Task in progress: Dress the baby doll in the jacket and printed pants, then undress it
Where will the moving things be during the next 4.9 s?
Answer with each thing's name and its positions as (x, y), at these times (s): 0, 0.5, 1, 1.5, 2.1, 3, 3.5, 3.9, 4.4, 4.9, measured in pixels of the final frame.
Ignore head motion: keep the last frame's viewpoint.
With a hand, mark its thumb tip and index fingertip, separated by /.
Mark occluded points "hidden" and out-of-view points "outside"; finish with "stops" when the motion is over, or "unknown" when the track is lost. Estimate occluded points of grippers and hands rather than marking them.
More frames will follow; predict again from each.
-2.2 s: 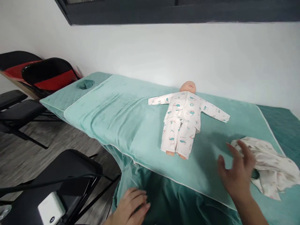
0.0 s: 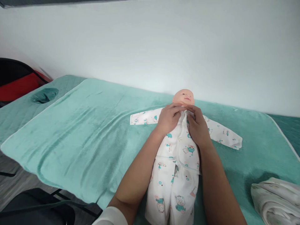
white printed baby jacket: (180, 137) (182, 138) (182, 141) (180, 140) (180, 142) (181, 142) (181, 142) (181, 143) (180, 144) (179, 143)
left hand: (179, 112)/(189, 111) (180, 112)/(188, 109) (181, 126)/(186, 122) (181, 125)/(185, 122) (181, 125)/(187, 123) (181, 127)/(185, 124) (182, 127)/(185, 124) (182, 139)/(182, 139) (183, 142)/(179, 142) (177, 140)/(179, 142)
right hand: (189, 115)/(187, 107) (191, 116)/(189, 109) (188, 134)/(187, 123) (189, 133)/(185, 127) (189, 134)/(188, 120) (186, 126)/(186, 123) (187, 128)/(188, 126) (187, 130)/(187, 129) (182, 139)/(181, 138) (183, 143)/(181, 138)

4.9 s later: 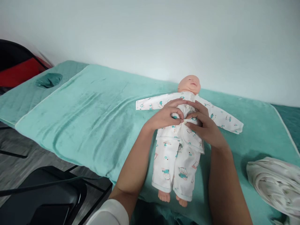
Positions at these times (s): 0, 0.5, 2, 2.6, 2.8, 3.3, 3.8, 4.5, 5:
baby doll: (182, 128) (182, 128) (182, 128) (182, 128) (182, 128) (182, 128) (182, 128) (184, 128) (193, 124)
white printed baby jacket: (183, 124) (184, 124) (204, 105) (207, 116) (203, 110) (206, 118) (207, 109) (159, 122) (164, 119)
left hand: (182, 121)/(184, 123) (185, 120)/(185, 122) (169, 100)/(168, 103) (154, 99)/(155, 100) (161, 99)/(163, 94) (158, 99)/(162, 95) (157, 99)/(159, 94) (157, 98)/(159, 95) (150, 101)/(153, 97)
right hand: (187, 123)/(185, 119) (186, 123)/(187, 121) (202, 110)/(208, 106) (217, 112)/(214, 109) (208, 110)/(205, 103) (211, 107)/(204, 102) (172, 102)/(168, 100) (163, 103)/(161, 100) (175, 96)/(175, 96)

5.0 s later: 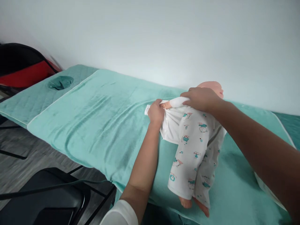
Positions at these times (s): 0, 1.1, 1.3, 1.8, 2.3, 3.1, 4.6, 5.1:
baby doll: (202, 128) (193, 131) (193, 131) (193, 131) (189, 129) (187, 128) (208, 132) (201, 132)
white printed baby jacket: (172, 123) (171, 126) (173, 125) (224, 135) (226, 133) (224, 133) (224, 133) (234, 137)
left hand: (159, 106)/(162, 101) (162, 109)/(164, 105) (163, 110)/(165, 103) (218, 114)/(215, 116) (214, 116)/(212, 115) (213, 119)/(212, 118) (208, 112)/(206, 107) (184, 107)/(182, 102)
right hand: (184, 102)/(184, 101) (219, 119)/(214, 111) (224, 119)/(219, 112) (221, 116)/(216, 109) (223, 116)/(217, 110) (224, 117)/(220, 112) (216, 116)/(214, 109) (206, 117)/(204, 109)

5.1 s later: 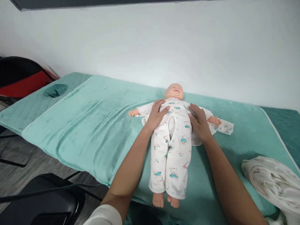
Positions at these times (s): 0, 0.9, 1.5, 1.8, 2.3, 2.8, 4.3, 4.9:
white printed baby pants: (171, 150) (171, 155) (171, 156) (172, 158) (170, 159) (173, 142) (172, 154) (171, 154)
left hand: (168, 107)/(167, 102) (172, 115)/(168, 115) (164, 124)/(160, 127) (162, 132)/(159, 136) (161, 128)/(158, 131) (165, 113)/(163, 116) (166, 150)/(161, 152) (165, 146)/(160, 151)
right hand: (190, 116)/(188, 108) (187, 124)/(190, 132) (187, 128)/(194, 135) (186, 126)/(192, 133) (182, 144)/(190, 152) (183, 124)/(190, 131) (180, 145)/(183, 146) (171, 184)/(179, 158)

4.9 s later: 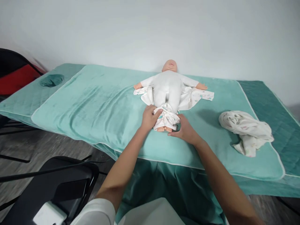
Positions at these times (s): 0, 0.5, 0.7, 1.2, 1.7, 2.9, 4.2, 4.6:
baby doll: (168, 86) (168, 86) (168, 86) (168, 86) (168, 86) (168, 86) (125, 73) (117, 78)
white printed baby pants: (166, 118) (167, 127) (168, 140) (175, 159) (173, 176) (142, 115) (138, 118) (138, 118)
left hand: (161, 109)/(158, 114) (165, 122)/(155, 127) (166, 135)/(155, 136) unknown
right hand: (168, 134)/(172, 118) (171, 132)/(178, 127) (178, 147)/(183, 141) unknown

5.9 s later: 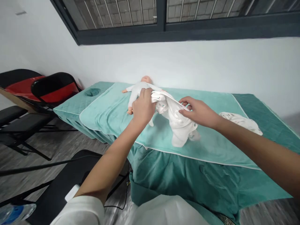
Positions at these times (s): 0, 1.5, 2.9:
white printed baby jacket: (177, 117) (78, 156) (87, 174)
white printed baby pants: (160, 103) (88, 165) (87, 170)
left hand: (153, 98)/(151, 91) (77, 162)/(67, 165) (113, 168)/(106, 153)
right hand: (180, 112)/(178, 104) (175, 123)/(174, 118) (193, 130)/(191, 124)

